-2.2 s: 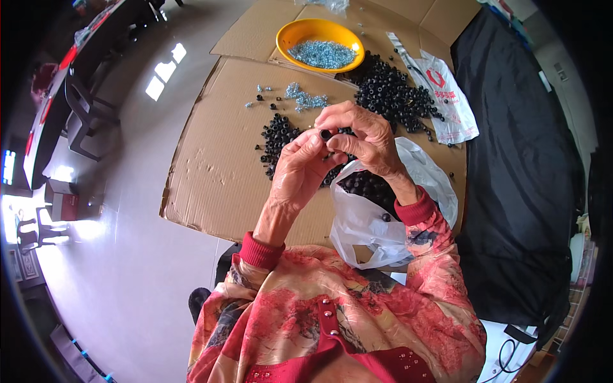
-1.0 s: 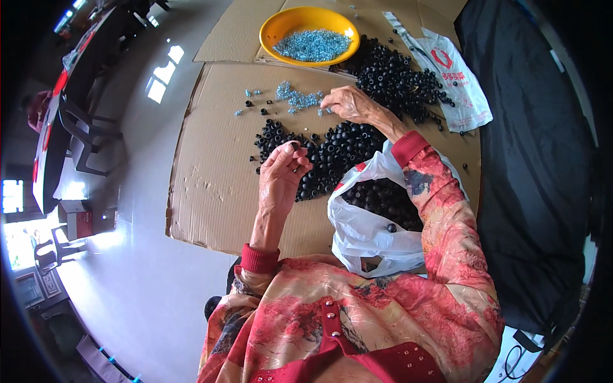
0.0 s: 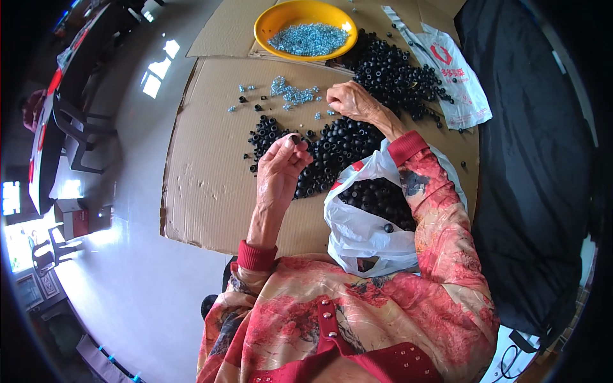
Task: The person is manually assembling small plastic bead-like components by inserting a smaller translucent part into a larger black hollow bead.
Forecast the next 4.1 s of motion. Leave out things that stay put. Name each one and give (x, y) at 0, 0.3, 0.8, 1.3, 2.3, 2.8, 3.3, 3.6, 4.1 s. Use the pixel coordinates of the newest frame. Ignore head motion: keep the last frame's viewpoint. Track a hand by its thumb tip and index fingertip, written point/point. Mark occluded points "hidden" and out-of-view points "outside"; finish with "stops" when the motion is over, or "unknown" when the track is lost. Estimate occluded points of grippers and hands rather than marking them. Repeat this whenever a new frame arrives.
black hollow bead: (296, 139) (300, 129) (304, 129) (292, 127) (285, 129) (305, 126) (309, 126) stops
small translucent blue part: hidden (314, 117) (303, 126) hidden hidden hidden hidden hidden hidden
left hand: (287, 142)/(296, 136) (292, 132)/(303, 125) (299, 133)/(306, 124) (281, 131)/(290, 123) (276, 135)/(287, 126) (294, 132)/(305, 122) (298, 131)/(310, 122) stops
right hand: (335, 103)/(331, 102) (320, 114)/(319, 113) (306, 127)/(308, 122) (289, 119)/(290, 117) (320, 117)/(313, 117) (320, 112)/(312, 104) (320, 124)/(314, 117) stops

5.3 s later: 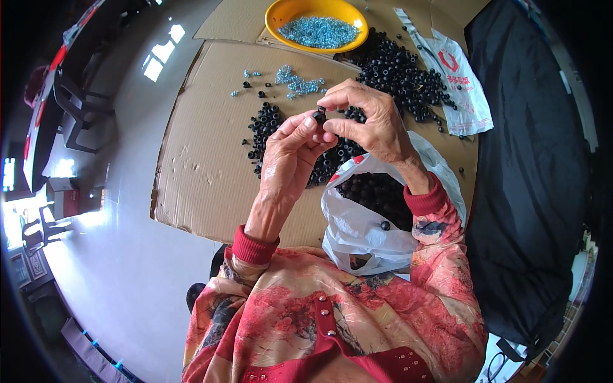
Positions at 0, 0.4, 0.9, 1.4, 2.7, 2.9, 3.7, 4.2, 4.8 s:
black hollow bead: (319, 117) (320, 116) (321, 119) (355, 130) hidden hidden hidden hidden hidden
left hand: (306, 120)/(319, 114) (307, 119)/(319, 114) (309, 121)/(321, 114) (327, 126)/(341, 124) (311, 120)/(310, 115) (302, 112)/(303, 108) (239, 94)/(235, 91) (286, 107)/(281, 96) (325, 128)/(321, 114)
right hand: (328, 123)/(326, 107) (327, 124)/(326, 107) (327, 126)/(326, 113) (363, 135)/(368, 122) (321, 108)/(321, 105) (323, 106)/(321, 103) (327, 88)/(322, 86) (337, 81)/(328, 79) (328, 96)/(327, 92)

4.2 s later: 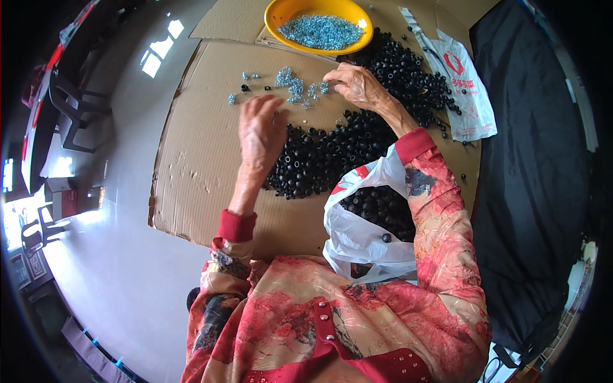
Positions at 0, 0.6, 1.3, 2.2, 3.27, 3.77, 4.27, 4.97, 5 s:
left hand: (285, 112)/(280, 100) (325, 133)/(322, 119) (306, 105)/(301, 87) (331, 138)/(326, 121) (329, 146)/(315, 127) (336, 170)/(328, 149) (334, 164)/(324, 142) (326, 157)/(319, 141) (326, 158)/(320, 143)
right hand: (339, 84)/(329, 81) (329, 99)/(328, 95) (322, 85)/(321, 83) (337, 79)/(340, 76) (341, 82)/(337, 77) (344, 113)/(342, 112) (330, 117)/(330, 115) (328, 125)/(332, 121) (328, 127)/(332, 123)

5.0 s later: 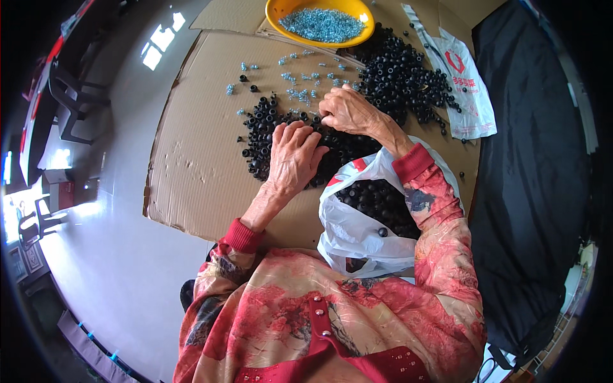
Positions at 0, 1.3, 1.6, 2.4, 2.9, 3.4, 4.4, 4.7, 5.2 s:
black hollow bead: hidden (310, 117) (308, 116) (269, 93) (288, 101) (292, 103) (298, 102) (287, 96) (294, 100)
left hand: (324, 150)/(318, 134) (302, 119)/(317, 107) (303, 119)/(315, 108) (255, 98)/(267, 94) (277, 104)/(286, 100) (283, 107)/(292, 101) (297, 106)/(305, 100) (280, 102)/(288, 93) (286, 104)/(292, 98)
right hand: (327, 119)/(331, 116) (317, 125)/(307, 108) (314, 124)/(308, 111) (338, 93)/(337, 92) (334, 109)/(335, 110) (335, 95)/(334, 94) (302, 103)/(303, 97) (315, 89)/(317, 87) (333, 106)/(329, 106)

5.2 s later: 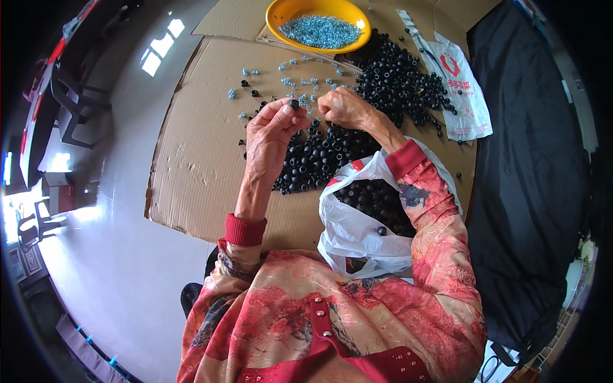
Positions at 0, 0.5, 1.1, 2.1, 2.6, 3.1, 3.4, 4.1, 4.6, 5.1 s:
black hollow bead: (294, 104) (306, 106) (313, 108) (318, 107) (316, 105) (315, 104) (315, 104) (318, 102) stops
left hand: (286, 108)/(292, 102) (297, 108)/(306, 103) (305, 112)/(312, 105) (305, 108)/(318, 105) (302, 106)/(315, 102) (300, 107)/(314, 99) (301, 110)/(313, 101) (306, 107)/(315, 100) (306, 110)/(312, 100) (305, 110)/(317, 103)
right hand: (332, 110)/(327, 111) (324, 97)/(316, 95) (319, 104)/(313, 100) (328, 101)/(322, 97) (323, 94)/(318, 89) (328, 92)/(323, 86) (327, 98)/(323, 90) (329, 97)/(324, 91) (325, 99)/(328, 92) (327, 116)/(327, 97)

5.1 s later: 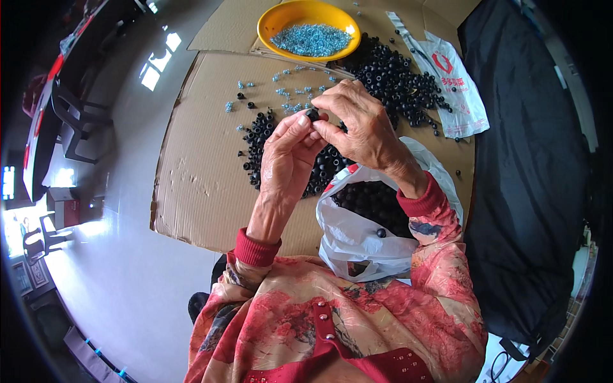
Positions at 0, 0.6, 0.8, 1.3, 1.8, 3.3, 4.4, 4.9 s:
black hollow bead: (312, 114) (314, 117) (317, 117) (319, 118) (375, 186) hidden hidden hidden
left hand: (298, 119)/(309, 112) (300, 122)/(314, 116) (301, 122)/(315, 117) (307, 120)/(319, 119) (363, 186)/(368, 177) (303, 108)/(309, 106) (274, 115)/(284, 113) (252, 102)/(259, 102)
right hand: (319, 124)/(318, 105) (319, 125)/(319, 108) (322, 127)/(322, 110) (324, 126)/(323, 112) (375, 84)/(377, 71) (315, 87)/(311, 82) (292, 81)/(293, 79) (281, 77)/(280, 77)

